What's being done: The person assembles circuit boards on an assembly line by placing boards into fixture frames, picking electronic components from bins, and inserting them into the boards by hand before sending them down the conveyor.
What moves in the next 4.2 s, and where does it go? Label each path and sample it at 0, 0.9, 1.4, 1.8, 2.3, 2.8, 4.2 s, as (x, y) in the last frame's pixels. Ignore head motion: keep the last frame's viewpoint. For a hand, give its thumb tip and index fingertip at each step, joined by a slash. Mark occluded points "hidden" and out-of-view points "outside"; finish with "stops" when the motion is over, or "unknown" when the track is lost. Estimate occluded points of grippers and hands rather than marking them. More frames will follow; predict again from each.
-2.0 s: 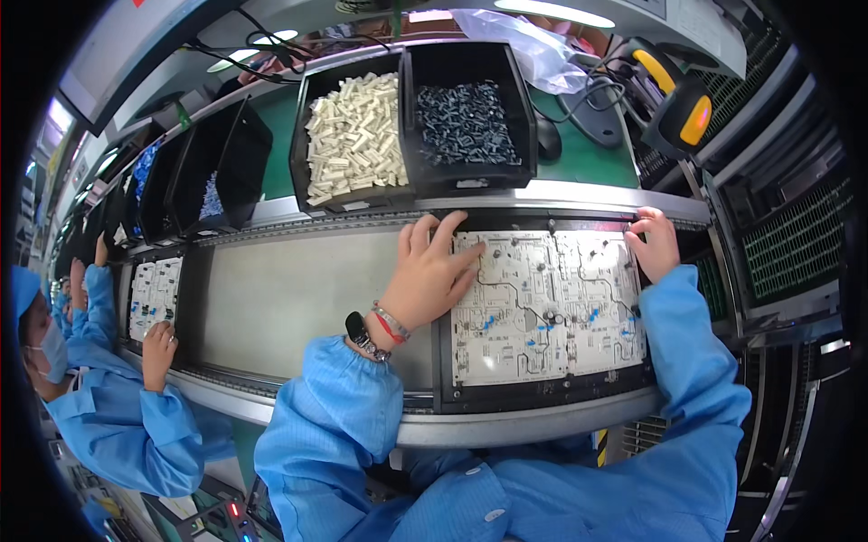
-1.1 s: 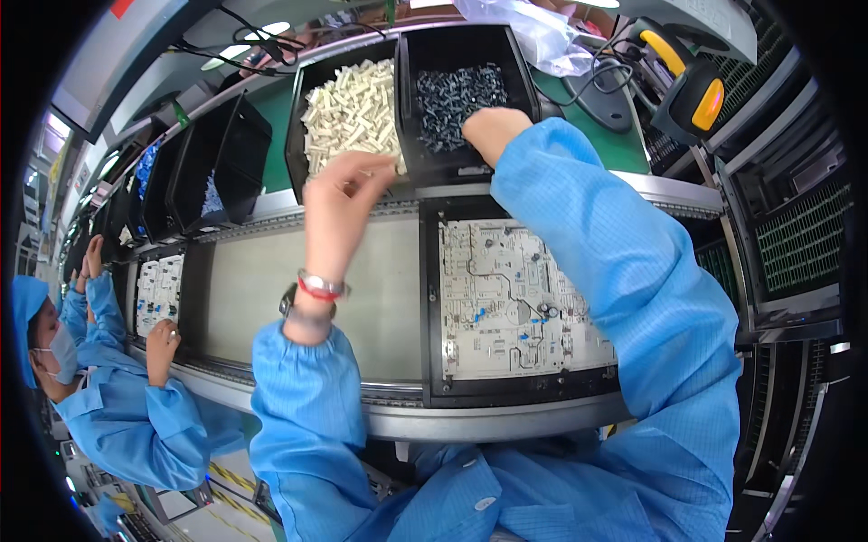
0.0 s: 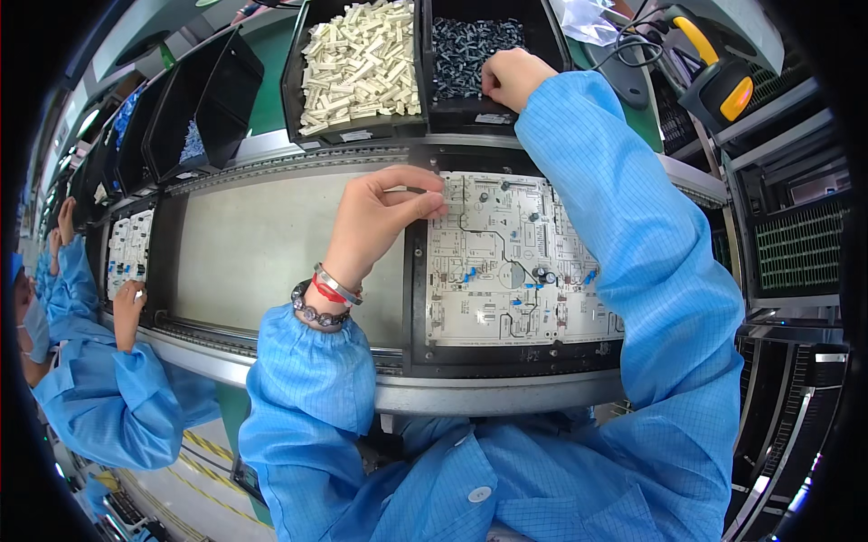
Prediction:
cream plastic connector: (442, 194) (449, 193) (460, 190) (466, 190) (474, 191) (473, 188) (510, 249)
small black capacitor: hidden (535, 160) (493, 296) (494, 297) (487, 305) (478, 306) hidden
left hand: (434, 202)/(437, 183) (447, 203)/(451, 184) (457, 201)/(457, 181) (467, 200)/(464, 182) (475, 203)/(471, 181) (470, 200)/(468, 179) (504, 260)/(520, 241)
right hand: (494, 93)/(485, 87) (544, 159)/(534, 150) (505, 300)/(497, 290) (507, 304)/(500, 295) (496, 312)/(492, 305) (483, 311)/(479, 305) (542, 62)/(530, 50)

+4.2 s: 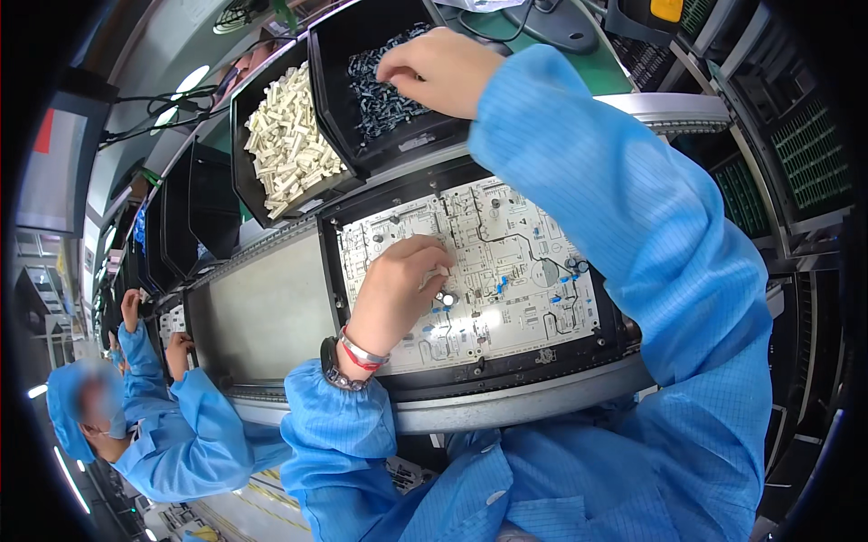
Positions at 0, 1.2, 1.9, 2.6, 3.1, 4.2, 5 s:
cream plastic connector: (441, 271) (410, 264) (410, 264) hidden hidden hidden hidden
cream plastic connector: hidden hidden hidden (451, 257) (436, 262) (508, 250) hidden
left hand: (442, 282)/(450, 260) (337, 198)/(337, 190) (288, 180)/(284, 178) (454, 272)/(450, 254) (437, 275)/(443, 250) (502, 261)/(508, 238) (367, 353)/(363, 336)
right hand: (394, 83)/(385, 75) (404, 107)/(409, 107) (511, 294)/(472, 286) (499, 326)/(492, 318) (493, 325)/(486, 319) (620, 204)/(607, 197) (545, 261)/(559, 255)

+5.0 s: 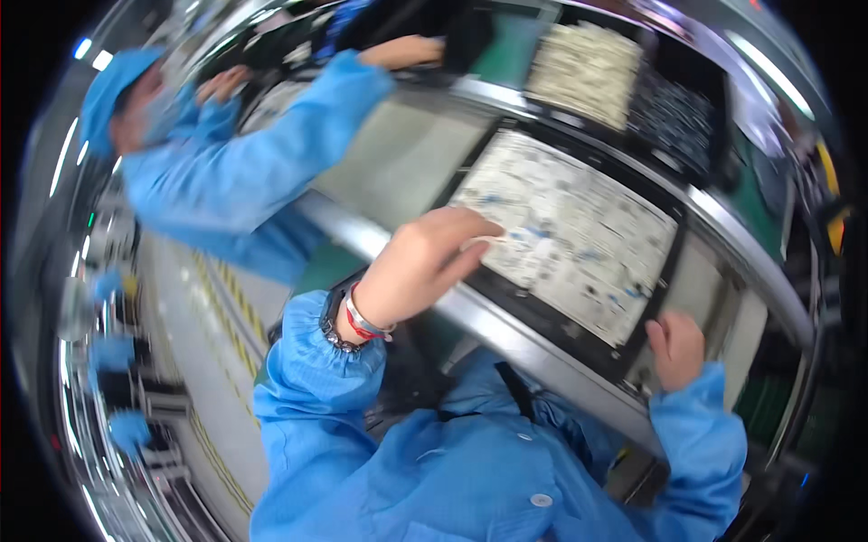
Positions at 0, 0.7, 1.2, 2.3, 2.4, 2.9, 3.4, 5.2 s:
black fixture frame: hidden (407, 421) (409, 524) (735, 386) (732, 379) (731, 363) (741, 356) (760, 370)
left hand: (477, 256)/(493, 237) (348, 351)/(338, 349) (374, 490)/(326, 490) (738, 295)/(724, 266) (726, 286)/(714, 260) (699, 272)/(688, 248) (700, 258)/(682, 260) (715, 284)/(710, 288)
right hand: (656, 329)/(662, 336) (685, 304)/(678, 310) (660, 382)/(654, 363) (811, 386)/(799, 383) (808, 373)/(796, 370) (791, 356)/(781, 355) (696, 520)/(701, 521) unknown

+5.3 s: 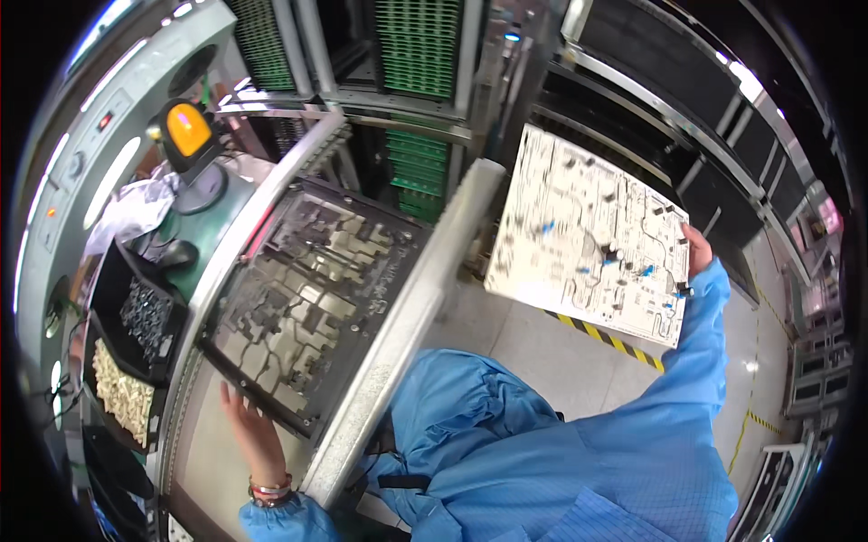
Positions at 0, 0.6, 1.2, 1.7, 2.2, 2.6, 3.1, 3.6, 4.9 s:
white circuit board: (594, 237) (309, 168) (288, 158) (264, 127) (348, 143) (368, 226) (338, 263) (342, 269) (326, 318)
right hand: (677, 226)/(653, 222) (390, 125)/(377, 137) (354, 114)/(344, 125) (316, 105)/(306, 120) (430, 85)/(416, 93) (412, 99)/(386, 126) (345, 148)/(339, 170) (370, 190)/(352, 168) (313, 180)/(313, 177)

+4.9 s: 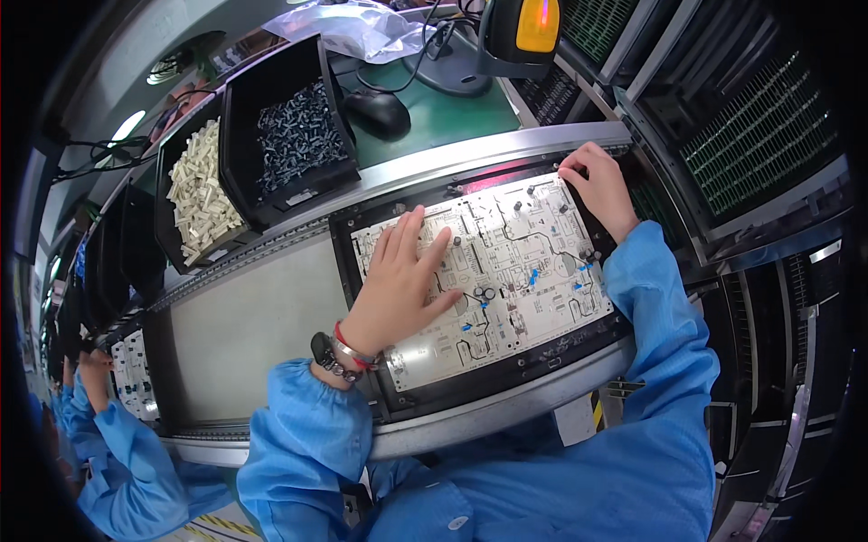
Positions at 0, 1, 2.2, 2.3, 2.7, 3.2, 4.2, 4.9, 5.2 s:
left hand: (452, 291)/(449, 231) (452, 295)/(444, 233) (366, 373)/(387, 344) (350, 336)/(368, 300) (332, 269)/(338, 230) (332, 279)/(334, 248) (231, 175)/(227, 170) (295, 273)/(298, 265) (309, 282)/(308, 269)
right hand: (565, 172)/(567, 168) (554, 192)/(554, 171) (591, 335)/(578, 312) (593, 320)/(580, 310) (537, 259)/(517, 247) (442, 212)/(428, 208) (336, 155)/(339, 157) (375, 287)/(347, 281) (402, 338)/(375, 326)

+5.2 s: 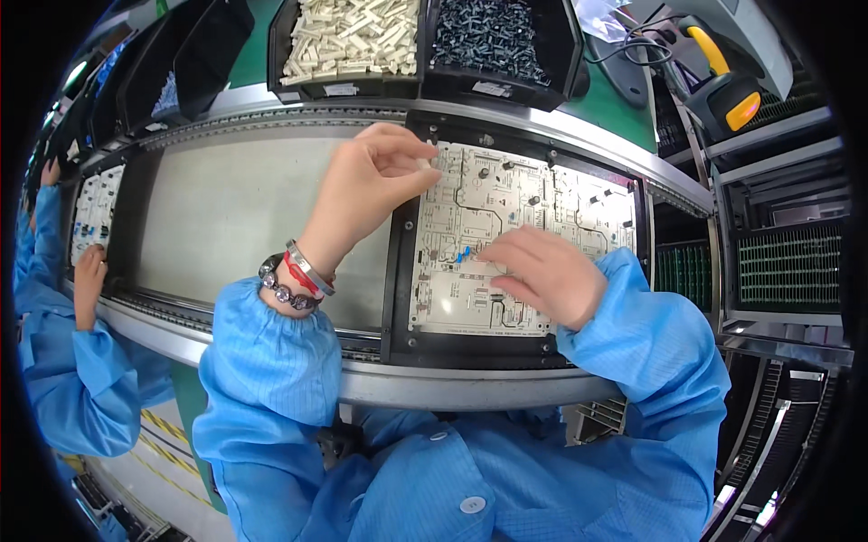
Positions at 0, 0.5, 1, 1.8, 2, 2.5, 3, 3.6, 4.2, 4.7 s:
cream plastic connector: (425, 163) (430, 161) (447, 160) (477, 174) (512, 220) (527, 224) stops
small black capacitor: hidden (491, 245) (479, 290) stops
small black capacitor: hidden hidden hidden hidden (615, 236) (642, 241) (645, 235) (632, 249) (571, 296) (564, 293)
cream plastic connector: hidden hidden hidden hidden hidden hidden hidden hidden (384, 22) (437, 5)
left hand: (433, 173)/(433, 159) (433, 175)/(435, 157) (447, 171)/(444, 155) (477, 195)/(477, 163) (508, 231)/(526, 191) (517, 241)/(557, 206) (514, 235)/(550, 205) (414, 55)/(424, 42) (387, 29)/(375, 24) (434, 12)/outside
right hand: (502, 281)/(486, 256) (497, 257)/(493, 237) (494, 294)/(489, 284) (516, 297)/(516, 286) (614, 251)/(624, 242) (639, 250)/(651, 246) (643, 246)/(648, 231) (638, 257)/(640, 245) (573, 300)/(579, 293) (570, 303)/(570, 296)

